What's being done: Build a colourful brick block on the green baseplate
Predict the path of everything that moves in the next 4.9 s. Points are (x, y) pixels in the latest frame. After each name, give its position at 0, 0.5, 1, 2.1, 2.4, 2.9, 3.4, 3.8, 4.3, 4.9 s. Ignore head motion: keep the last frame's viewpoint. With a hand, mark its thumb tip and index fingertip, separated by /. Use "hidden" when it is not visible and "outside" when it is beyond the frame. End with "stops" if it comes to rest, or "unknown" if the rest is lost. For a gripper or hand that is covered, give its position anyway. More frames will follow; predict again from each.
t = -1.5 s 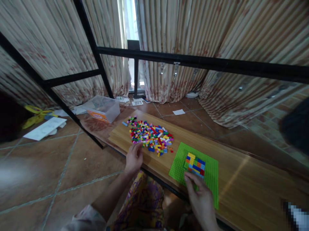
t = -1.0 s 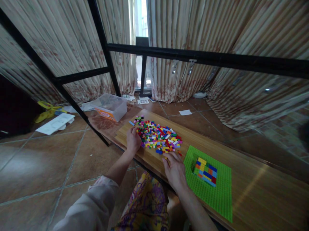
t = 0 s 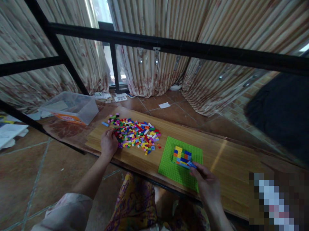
dark blue brick: (192, 165) (184, 154) (188, 152) (186, 151) (189, 152) (186, 152) stops
right hand: (192, 167)/(193, 162) (184, 157)/(184, 154) (193, 154)/(191, 151) (188, 153)/(187, 150) (192, 154)/(191, 152) (188, 154)/(189, 153) (186, 154)/(188, 154) (184, 155)/(184, 150) stops

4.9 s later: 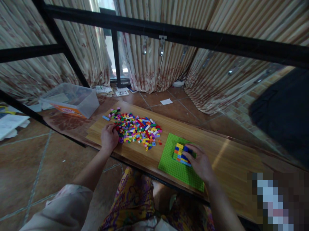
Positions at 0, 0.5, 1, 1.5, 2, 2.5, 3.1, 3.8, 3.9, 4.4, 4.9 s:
dark blue brick: (186, 150) (179, 149) stops
orange brick: hidden hidden hidden hidden hidden hidden hidden hidden hidden (146, 124) (193, 148)
right hand: (184, 152)/(184, 146) (178, 154)/(178, 146) (177, 154)/(177, 145) (180, 155)/(178, 149) (179, 157)/(178, 149) (179, 155)/(178, 148) (153, 155)/(151, 150) (156, 130)/(155, 128) (153, 127)/(152, 124) (146, 127)/(144, 125) (195, 150)/(194, 146)

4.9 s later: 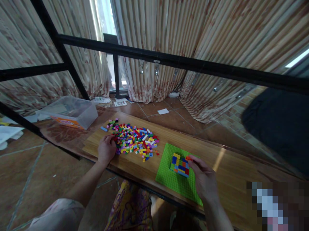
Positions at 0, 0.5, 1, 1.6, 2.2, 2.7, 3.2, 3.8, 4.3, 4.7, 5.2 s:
orange brick: (189, 158) (185, 159) (184, 159) stops
red brick: hidden hidden hidden hidden hidden hidden (154, 138) (154, 138) (154, 138) (154, 139) (176, 155)
right hand: (191, 160)/(191, 157) (185, 161)/(181, 153) (185, 160)/(184, 158) (183, 160)/(182, 159) (182, 159)/(181, 159) (198, 159)/(199, 155) (164, 162)/(161, 159) (155, 157)/(152, 155) (158, 139)/(157, 136) (154, 139)/(152, 140) (175, 157)/(174, 154)

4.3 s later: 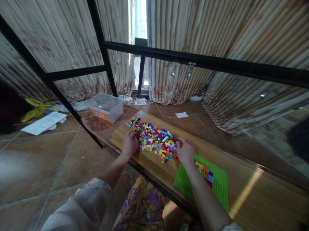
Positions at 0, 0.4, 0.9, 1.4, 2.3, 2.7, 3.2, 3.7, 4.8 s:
red brick: (175, 140) (174, 142) (201, 163) (212, 171) (213, 171) (211, 172) (211, 171) hidden hidden
right hand: (178, 142)/(177, 139) (174, 142)/(172, 142) (199, 165)/(197, 161) (215, 174)/(211, 170) (212, 172)/(210, 167) (211, 173)/(211, 164) (214, 172)/(212, 166) (191, 166)/(194, 157) (191, 174)/(204, 162)

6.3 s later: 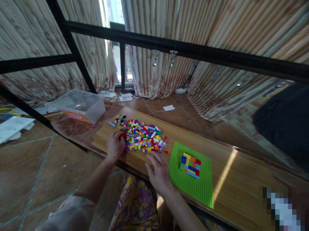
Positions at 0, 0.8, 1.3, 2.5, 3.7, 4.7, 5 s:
green brick: hidden (158, 134) (159, 146) (169, 188) (200, 166) (198, 164) (197, 164)
left hand: (122, 136)/(125, 134) (121, 137)/(126, 135) (123, 135)/(125, 135) (166, 190)/(163, 184) (152, 151)/(156, 147) stops
right hand: (148, 163)/(146, 156) (159, 135)/(156, 133) (161, 150)/(157, 144) (173, 191)/(168, 187) (202, 170)/(200, 166) (205, 167)/(202, 163) (206, 160)/(203, 157)

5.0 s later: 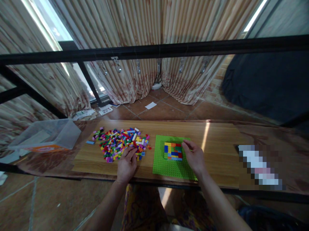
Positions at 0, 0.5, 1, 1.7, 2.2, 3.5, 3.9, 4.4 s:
left hand: (135, 154)/(138, 149) (135, 154)/(138, 150) (135, 154)/(138, 150) (135, 154)/(138, 150) (135, 154)/(138, 151) (135, 154)/(139, 151) (130, 156)/(136, 151) (130, 157)/(135, 156)
right hand: (184, 143)/(182, 141) (180, 149)/(179, 147) (177, 150)/(176, 148) (177, 148)/(181, 148) (181, 147)/(183, 147) unknown

